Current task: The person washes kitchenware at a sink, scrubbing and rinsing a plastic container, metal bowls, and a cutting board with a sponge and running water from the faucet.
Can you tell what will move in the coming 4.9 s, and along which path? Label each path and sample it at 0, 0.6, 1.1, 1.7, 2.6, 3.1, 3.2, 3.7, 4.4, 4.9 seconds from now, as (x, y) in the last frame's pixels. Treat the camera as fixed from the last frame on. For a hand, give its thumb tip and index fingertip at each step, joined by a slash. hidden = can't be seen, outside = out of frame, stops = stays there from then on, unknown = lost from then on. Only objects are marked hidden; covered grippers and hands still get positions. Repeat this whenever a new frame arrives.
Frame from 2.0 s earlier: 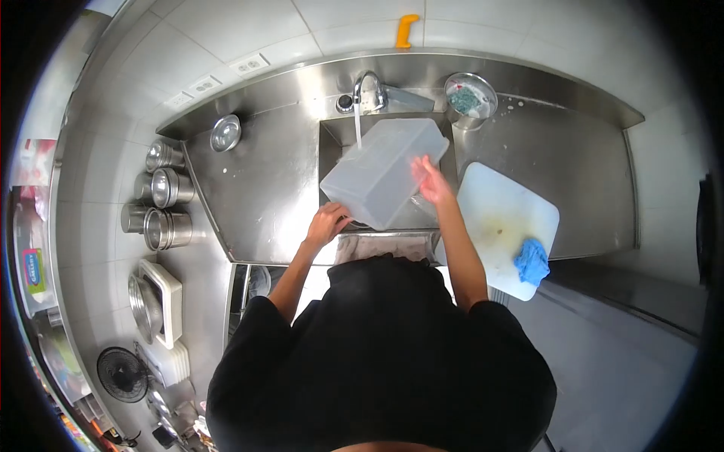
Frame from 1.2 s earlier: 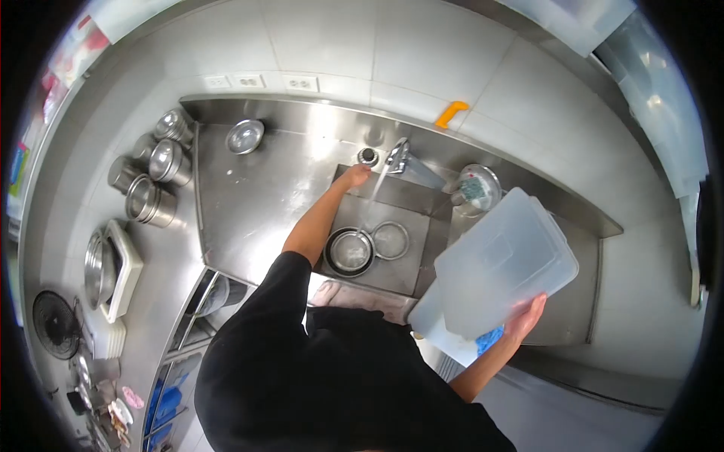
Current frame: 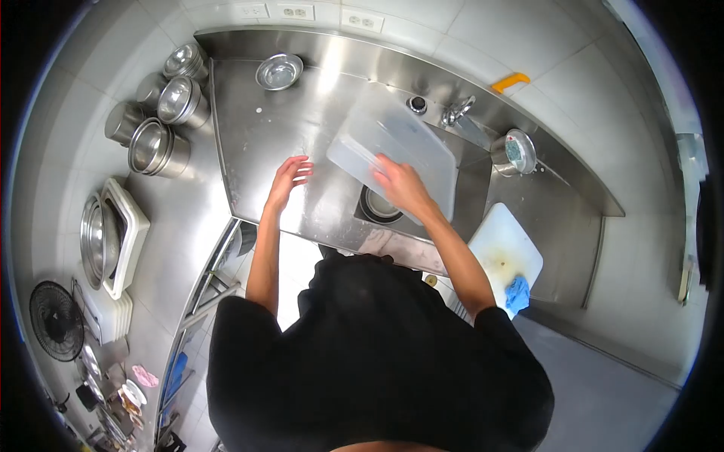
translucent plastic container: (394, 156) (366, 112) (374, 107) stops
green scouring sponge: (515, 150) (515, 150) (515, 150) (515, 150) (514, 152) (466, 180) (441, 179) (446, 206) (484, 241) (487, 260)
small steel bowl: (381, 203) (381, 203) (381, 203) (381, 203) (388, 192) (429, 189) (434, 186) (437, 187) (499, 214) (515, 238)
left hand: (299, 161)/(307, 157) (331, 143)/(333, 148) (355, 151)/(364, 152) (378, 183)/(377, 185) (381, 186)/(382, 175) (411, 193)/(403, 176) (422, 192)/(417, 186) (426, 186)/(415, 181) (460, 203)/(456, 192) (388, 196)/(365, 196)
right hand: (377, 175)/(378, 165) (357, 141)/(357, 130) (494, 280)/(505, 274) (510, 248)/(514, 240) (518, 160)/(517, 147) (479, 170)/(471, 168) (444, 184)/(448, 171) (445, 211)/(443, 202) (495, 230)/(487, 224) (496, 251)/(485, 249)

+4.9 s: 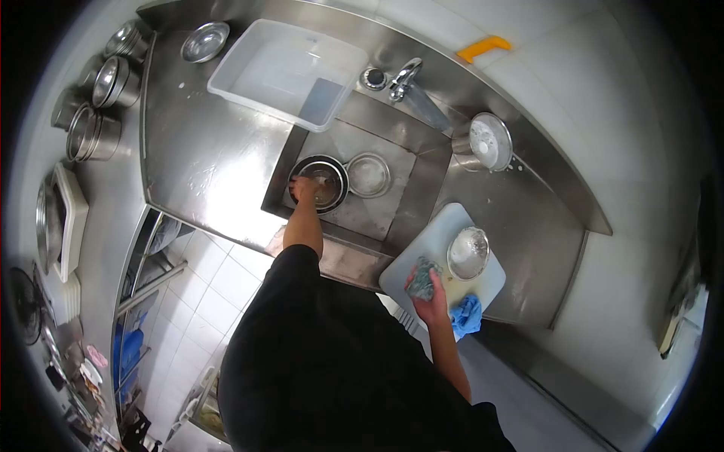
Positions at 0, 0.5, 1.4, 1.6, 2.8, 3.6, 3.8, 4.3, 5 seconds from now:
green scouring sponge: (422, 279) (423, 269) (382, 209) (446, 207) (439, 272) (385, 211) (370, 201) (394, 229) (427, 270)
medium steel bowl: (320, 184) (325, 176) (399, 194) (407, 211) (472, 252) (472, 252) (472, 252) (472, 252) hidden
shallow steel bowl: (368, 174) (368, 174) hidden hidden (369, 174) (369, 204) (385, 196) (409, 207) (476, 253)
left hand: (320, 183)/(295, 181) (319, 187)/(318, 182) (384, 184)/(368, 175) (395, 199)/(384, 192) (365, 174)/(365, 170) (359, 196)/(344, 183) (362, 183)/(348, 177) (401, 199)/(384, 197) (357, 177)/(348, 174)
right hand: (436, 269)/(421, 264) (432, 261)/(416, 256) (385, 214)/(385, 200) (438, 209)/(440, 197) (452, 269)/(439, 261) (381, 220)/(382, 204) (366, 211)/(369, 193) (437, 221)/(420, 204) (447, 262)/(435, 252)

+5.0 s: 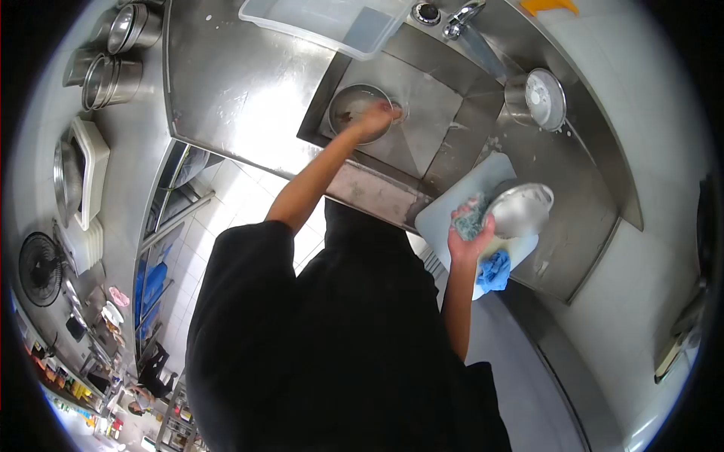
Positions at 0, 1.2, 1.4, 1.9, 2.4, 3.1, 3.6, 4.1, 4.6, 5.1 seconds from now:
green scouring sponge: (469, 218) (481, 216) (473, 148) (418, 105) (473, 84) (547, 129) (542, 100) stops
large steel mixing bowl: (360, 113) (417, 98) (419, 111) (442, 117) (436, 137) (380, 105) (356, 123) (387, 120) (432, 89) (417, 75)
left hand: (404, 110)/(393, 106) (379, 121)/(388, 98) (389, 146)/(389, 121) (404, 162)/(378, 118) (393, 169)/(393, 147) (361, 155)/(346, 124) (331, 159)/(313, 125) (361, 130)/(358, 101) (421, 76)/(416, 81) (425, 108)/(412, 61)
right hand: (489, 214)/(479, 201) (498, 208)/(489, 198) (492, 156)/(497, 141) (413, 132)/(416, 108) (503, 107)/(491, 89) (565, 147)/(555, 129) (476, 42)/(480, 39) (499, 16)/(468, 6) (431, 130)/(437, 122) (452, 57)/(445, 62)

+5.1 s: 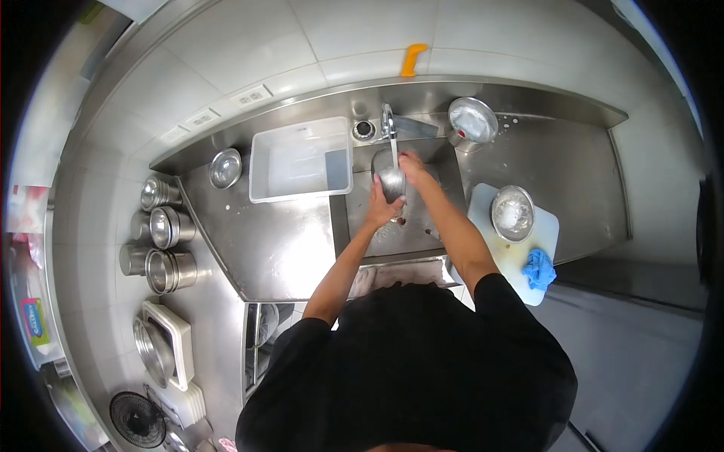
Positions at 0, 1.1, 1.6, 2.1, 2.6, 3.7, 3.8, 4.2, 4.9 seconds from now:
large steel mixing bowl: (388, 176) (414, 188) (422, 188) (404, 173) (409, 181) (419, 175) (417, 178) (389, 180) (441, 217)
left hand: (402, 199)/(374, 174) (391, 187)/(382, 167) (400, 179)/(391, 178) (383, 186)/(380, 182) (378, 191)/(373, 181) (375, 164)/(383, 171) (374, 170)/(384, 170) (362, 201)/(367, 196) (370, 147)/(375, 148)
right hand: (394, 151)/(394, 157) (420, 200)/(418, 189) (424, 172)/(423, 177) (387, 142)/(380, 152) (439, 181)/(441, 179) (443, 193)/(443, 173) (446, 190)/(442, 165) (423, 172)/(418, 152) (483, 227)/(484, 210)

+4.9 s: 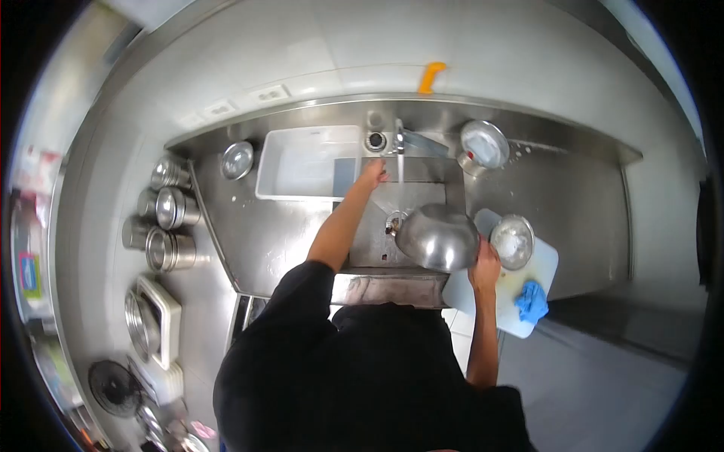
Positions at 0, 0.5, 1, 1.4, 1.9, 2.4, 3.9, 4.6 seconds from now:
shallow steel bowl: (511, 242) (511, 242) (511, 242) (511, 242) (511, 242) (511, 242) (401, 193) (400, 207)
large steel mixing bowl: (437, 237) (463, 258) (392, 267) (203, 268) (130, 338) (142, 323) stops
left hand: (380, 159)/(384, 161) (399, 212)/(401, 180) (345, 292)/(332, 272) (215, 316)/(210, 310) (130, 348)/(134, 346) (140, 342)/(140, 342) (370, 182)/(392, 186) (362, 196)/(393, 197)
right hand: (479, 253)/(482, 236) (484, 259)/(493, 243) (394, 249)/(387, 232) (363, 285)/(362, 275) (306, 305)/(307, 297) (382, 290)/(385, 283) (414, 205)/(419, 204) (416, 194)/(416, 185)

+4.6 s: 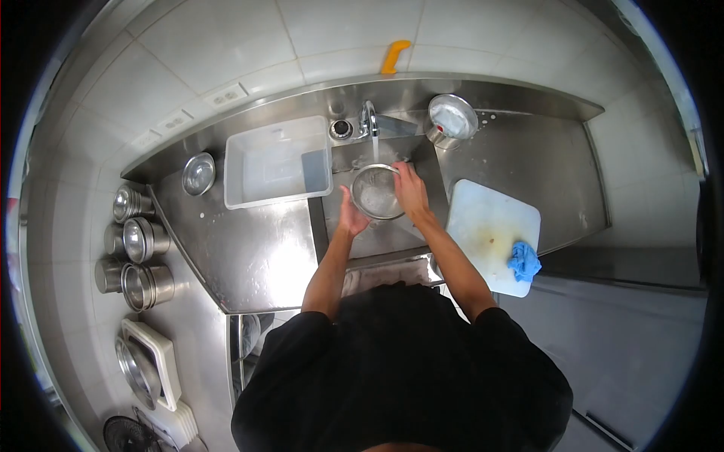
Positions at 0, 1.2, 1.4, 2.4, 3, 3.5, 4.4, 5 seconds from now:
small steel bowl: hidden (333, 204) (333, 204) (333, 204) (347, 199) (377, 190) (415, 179) (506, 235)
medium steel bowl: hidden hidden hidden (386, 195) (343, 229) (335, 216) (380, 202) (412, 246)
shallow steel bowl: (379, 191) (377, 174) (375, 171) (383, 182) stops
left hand: (339, 186)/(370, 182) (348, 176)/(363, 173) (349, 178)/(356, 173) (379, 206)/(369, 191) (343, 235)/(335, 244) (337, 225)/(328, 226) (370, 210)/(369, 209) (388, 238)/(411, 231)
right hand: (397, 175)/(396, 166) (382, 189)/(369, 197) (395, 167)/(389, 170) (371, 162)/(366, 162) (360, 202)/(363, 202) (398, 189)/(396, 194) (437, 181)/(441, 181) (512, 248)/(513, 250)

